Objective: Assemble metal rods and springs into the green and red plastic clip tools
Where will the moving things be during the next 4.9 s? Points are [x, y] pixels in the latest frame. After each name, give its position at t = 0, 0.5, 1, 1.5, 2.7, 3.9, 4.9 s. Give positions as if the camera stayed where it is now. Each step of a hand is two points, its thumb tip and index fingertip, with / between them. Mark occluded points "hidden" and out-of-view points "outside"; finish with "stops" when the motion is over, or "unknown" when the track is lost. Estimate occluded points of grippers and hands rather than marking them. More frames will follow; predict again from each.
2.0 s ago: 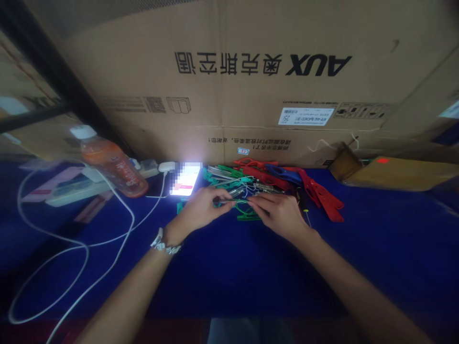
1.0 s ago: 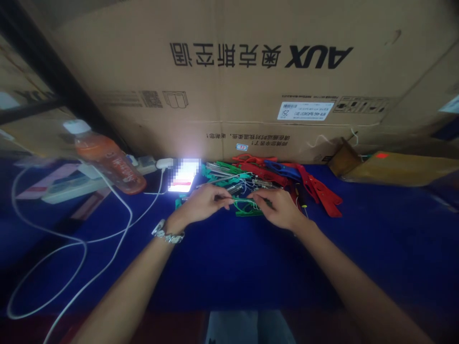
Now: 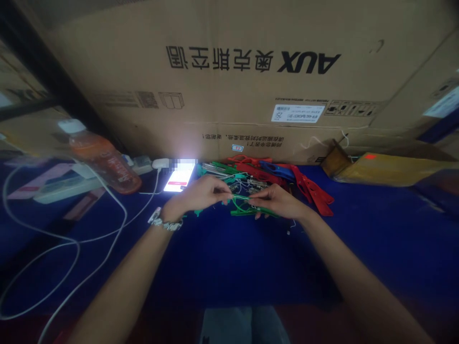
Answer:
green clip body with metal rod: hidden hidden [222, 187] [243, 181] [249, 178] stops
small teal plastic lever: [240, 197] [238, 191] [239, 192] [240, 193] [241, 185] [242, 184] [247, 187]
left hand: [233, 197]/[230, 204] [232, 191]/[227, 198] [220, 186]/[216, 192] [223, 181]/[222, 186] [230, 182]/[230, 189] [229, 183]/[228, 192] [229, 182]/[228, 192]
right hand: [247, 204]/[243, 207] [245, 196]/[244, 196] [225, 205]/[224, 203] [238, 203]/[235, 205] [242, 192]/[236, 192] [244, 192]/[238, 193] [250, 186]/[250, 187]

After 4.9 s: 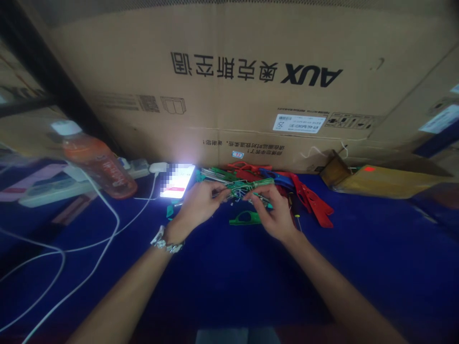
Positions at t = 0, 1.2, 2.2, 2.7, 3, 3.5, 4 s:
green clip body with metal rod: [249, 187] [249, 189] [242, 191] stops
right hand: [251, 196]/[250, 197] [241, 206]/[245, 201] [245, 198]/[243, 200] [243, 196]/[241, 196] [244, 195]/[242, 195] [242, 195]/[243, 198] [239, 195]/[238, 196]

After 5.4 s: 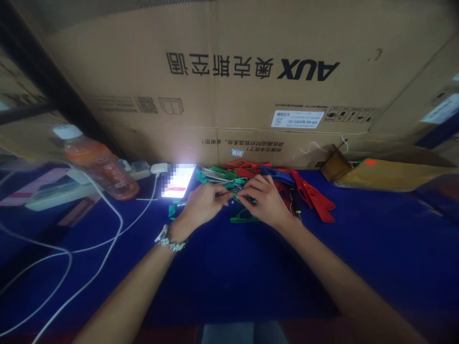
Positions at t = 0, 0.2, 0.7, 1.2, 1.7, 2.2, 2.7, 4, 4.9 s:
green clip body with metal rod: [240, 193] [240, 193] [242, 193] [242, 194] [241, 195] [246, 198] [245, 200] [251, 202] [253, 200]
left hand: [231, 194]/[227, 203] [231, 194]/[227, 204] [231, 193]/[228, 202] [231, 194]/[229, 202] [234, 195]/[232, 202] [240, 203]/[240, 199] [243, 204]/[242, 208] [242, 200]/[241, 205] [232, 204]/[232, 200]
right hand: [238, 195]/[239, 199] [240, 195]/[241, 199] [242, 197]/[241, 191] [244, 196]/[242, 196] [245, 200]/[243, 196] [248, 204]/[244, 200] [247, 208]/[241, 199] [242, 208]/[249, 199] [251, 201]/[254, 195]

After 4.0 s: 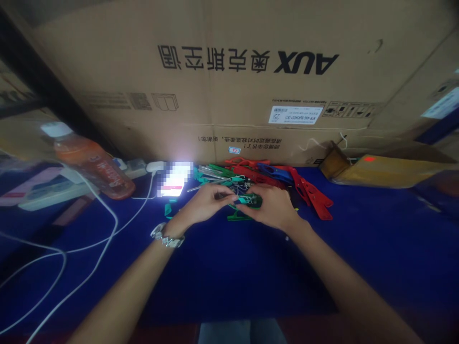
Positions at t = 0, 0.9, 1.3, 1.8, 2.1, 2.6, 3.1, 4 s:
left hand: [239, 198]/[238, 203] [228, 202]/[229, 198] [229, 202]/[228, 199] [226, 201]/[223, 199] [228, 202]/[226, 198] [229, 201]/[229, 202] [229, 203]/[229, 203] [228, 203]/[227, 199]
right hand: [238, 206]/[246, 197] [248, 199]/[251, 193] stops

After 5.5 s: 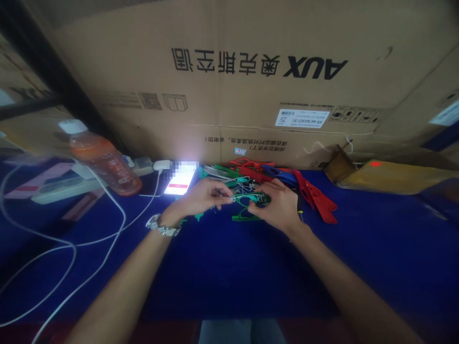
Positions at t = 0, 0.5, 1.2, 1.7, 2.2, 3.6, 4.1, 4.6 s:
left hand: [234, 202]/[232, 200] [234, 203]/[233, 199] [231, 203]/[226, 202] [233, 198]/[227, 197] [236, 199]/[233, 191] [240, 210]/[240, 208] [242, 206]/[240, 210] [247, 204]/[242, 209]
right hand: [253, 198]/[254, 194] [252, 198]/[253, 194] [253, 198]/[254, 193] [259, 192]/[260, 188] [258, 193]/[259, 188] [249, 205]/[247, 196] [249, 206]/[249, 199] [247, 206]/[248, 202]

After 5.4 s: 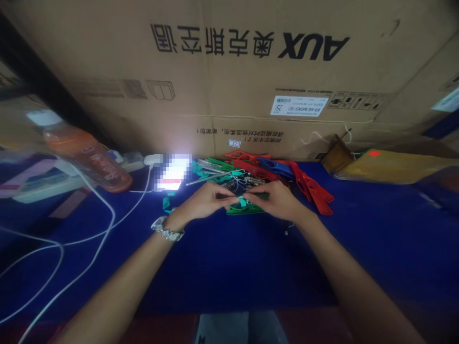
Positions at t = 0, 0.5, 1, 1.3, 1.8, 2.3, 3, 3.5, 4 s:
green clip body with metal rod: [245, 200] [246, 200] [247, 195] [245, 186] [245, 188] [234, 190] [231, 191] stops
small teal plastic lever: [242, 202] [242, 203] [238, 199] [232, 190] [233, 191] hidden hidden hidden hidden
green plastic clip handle: [245, 210] [245, 210] [245, 210] [245, 210] [254, 205] [236, 201] [236, 199] [235, 202] [235, 203]
left hand: [240, 200]/[238, 207] [240, 201]/[238, 206] [235, 197]/[232, 202] [229, 189]/[226, 194] [229, 192]/[227, 195] [227, 198]/[226, 204] [217, 190]/[217, 193] [218, 197]/[215, 190] [217, 198]/[213, 197]
right hand: [245, 196]/[243, 198] [244, 197]/[241, 195] [252, 192]/[244, 184] [256, 216]/[253, 211] [256, 207]/[244, 201] [233, 212]/[228, 184] [235, 208]/[231, 184] [235, 208]/[230, 187] [236, 208]/[230, 188]

